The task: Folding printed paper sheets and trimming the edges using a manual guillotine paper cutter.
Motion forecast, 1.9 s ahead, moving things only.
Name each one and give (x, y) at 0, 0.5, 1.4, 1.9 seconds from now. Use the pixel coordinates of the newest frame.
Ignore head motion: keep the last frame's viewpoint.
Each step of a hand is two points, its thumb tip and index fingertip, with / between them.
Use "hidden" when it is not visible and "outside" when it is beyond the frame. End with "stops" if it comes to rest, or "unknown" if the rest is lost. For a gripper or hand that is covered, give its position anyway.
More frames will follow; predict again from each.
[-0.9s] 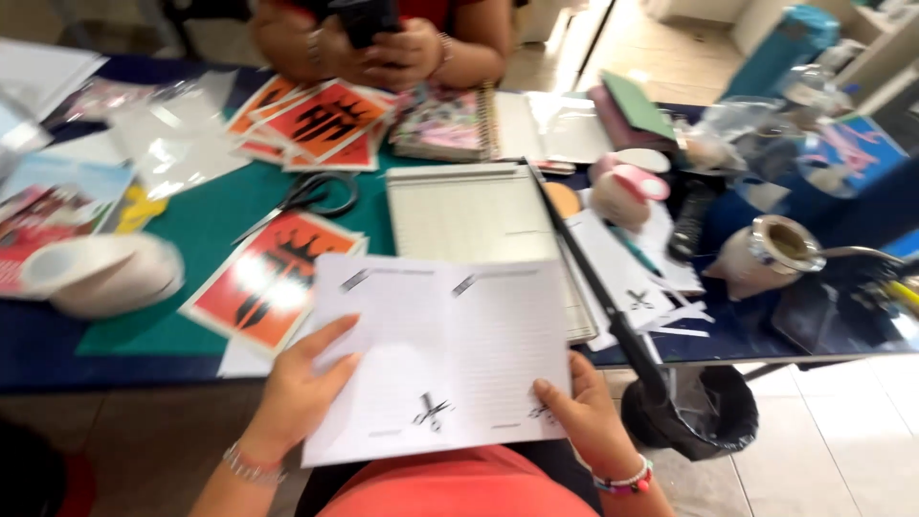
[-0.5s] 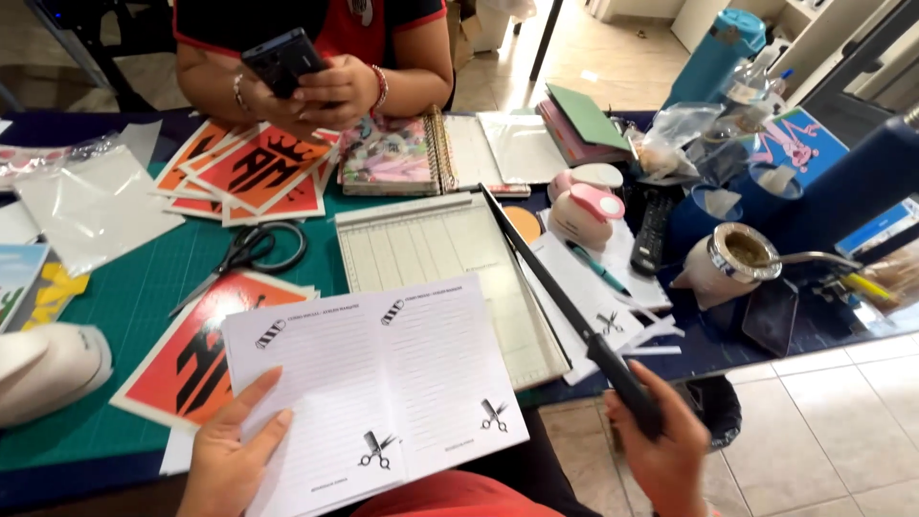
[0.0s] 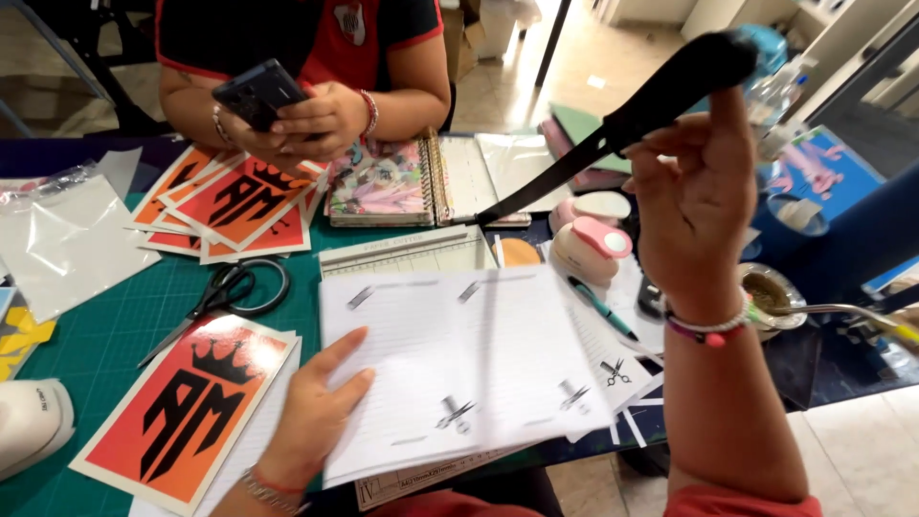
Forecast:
stack of printed lined sheets: (459, 366) (517, 334) (529, 316) (530, 332)
black paper cutter blade arm: (620, 129) (532, 190) stops
left hand: (371, 373)/(364, 332) (441, 346)/(432, 309) (471, 362)/(452, 307) (477, 386)/(461, 329)
right hand: (645, 149)/(720, 78) (641, 365)/(645, 330) (635, 352)/(653, 322) (634, 363)/(652, 333)

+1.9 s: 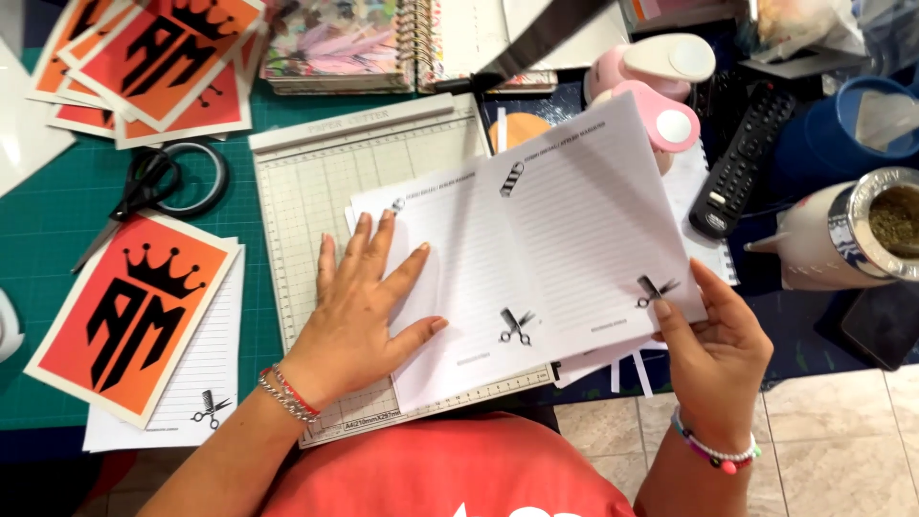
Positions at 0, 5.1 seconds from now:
stack of printed lined sheets: (520, 256) (165, 415)
left hand: (441, 322)/(428, 247) (57, 471)/(60, 443)

